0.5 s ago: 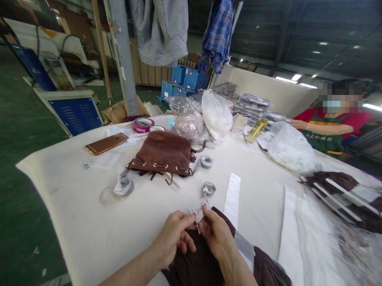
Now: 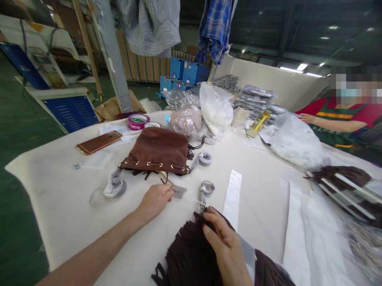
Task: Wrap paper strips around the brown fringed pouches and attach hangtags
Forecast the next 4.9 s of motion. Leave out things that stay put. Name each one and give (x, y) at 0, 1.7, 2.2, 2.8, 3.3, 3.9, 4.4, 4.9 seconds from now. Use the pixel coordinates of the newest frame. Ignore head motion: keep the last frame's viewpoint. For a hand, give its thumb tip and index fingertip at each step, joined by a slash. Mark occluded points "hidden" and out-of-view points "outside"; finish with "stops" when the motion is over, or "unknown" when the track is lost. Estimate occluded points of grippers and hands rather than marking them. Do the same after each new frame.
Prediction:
brown fringed pouch with paper band: (206, 258) hidden (187, 281) outside outside outside stops
paper hangtag with string: (178, 191) (166, 196) stops
coiled strap in plastic wrap: (207, 188) (226, 218) (219, 225) (218, 233) (222, 236) (224, 229) (226, 237) (222, 232)
left hand: (172, 190)/(171, 198) (224, 228)/(219, 222) (212, 232)/(213, 229) (211, 243)/(212, 241) (207, 239)/(219, 239) (220, 252)/(228, 246) (225, 251)/(217, 260) (218, 248)/(212, 251)

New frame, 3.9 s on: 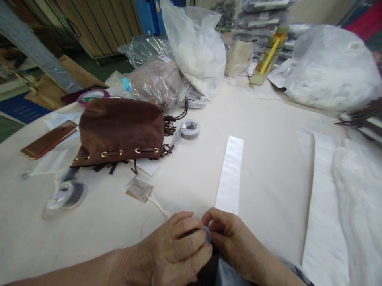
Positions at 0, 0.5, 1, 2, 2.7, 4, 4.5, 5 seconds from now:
brown fringed pouch with paper band: (208, 273) (209, 274) (208, 270) (201, 266) outside outside hidden hidden
coiled strap in plastic wrap: (205, 237) (205, 253) (201, 242) hidden hidden hidden hidden hidden
left hand: (200, 273)/(216, 256) (205, 276)/(197, 283) (198, 262)/(189, 268) (187, 265)/(190, 257) (201, 242)/(213, 239) outside unknown
right hand: (207, 237)/(201, 233) (209, 239)/(210, 250) (217, 244)/(211, 245) (211, 239)/(208, 248) (229, 234)/(224, 241) outside unknown

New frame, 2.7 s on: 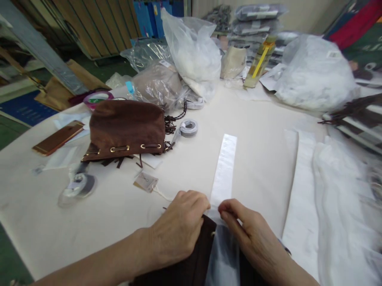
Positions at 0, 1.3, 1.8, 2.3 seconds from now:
brown fringed pouch with paper band: (212, 258) outside outside hidden
left hand: (199, 219)/(209, 217) outside unknown
right hand: (222, 213)/(218, 219) outside unknown

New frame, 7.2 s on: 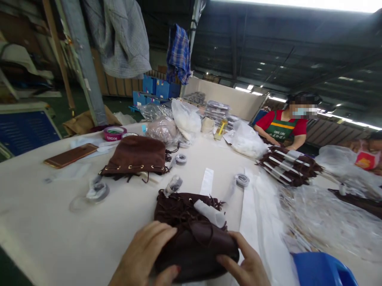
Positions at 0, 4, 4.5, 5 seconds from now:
brown fringed pouch: (194, 237) hidden hidden (191, 248)

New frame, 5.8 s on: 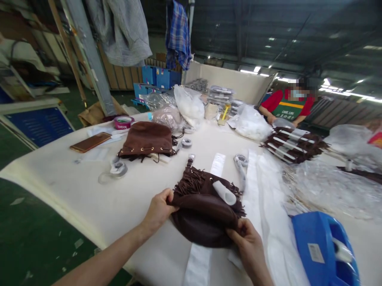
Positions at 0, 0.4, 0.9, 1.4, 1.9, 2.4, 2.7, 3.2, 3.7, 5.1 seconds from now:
brown fringed pouch: (206, 208) (208, 206) (209, 201) (208, 201) (211, 202) (213, 196) (213, 192) (213, 194) (212, 192) (217, 192)
left hand: (178, 205)/(168, 201) (180, 202)/(181, 196) (182, 198)/(175, 193) (177, 202)/(177, 192) (206, 206)/(208, 199) (206, 212)/(204, 206) (213, 200)/(210, 204) (209, 224)/(206, 212) (202, 207)/(201, 199) (204, 201)/(209, 189)
right hand: (228, 226)/(240, 231) (228, 226)/(231, 216) (231, 223)/(239, 225) (228, 222)/(234, 226) (227, 224)/(234, 225) (230, 225)/(232, 215) (217, 208)/(215, 199) (219, 197)/(221, 200) (218, 192)/(214, 191) (216, 220)/(207, 206)

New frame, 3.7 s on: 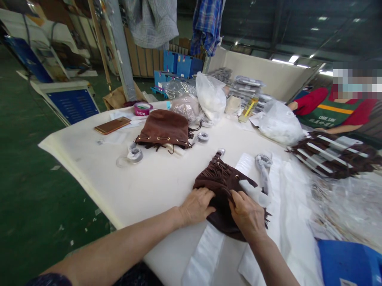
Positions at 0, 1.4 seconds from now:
left hand: (213, 209)/(213, 201) (216, 204)/(223, 192)
right hand: (233, 197)/(228, 195) (229, 228)/(219, 210)

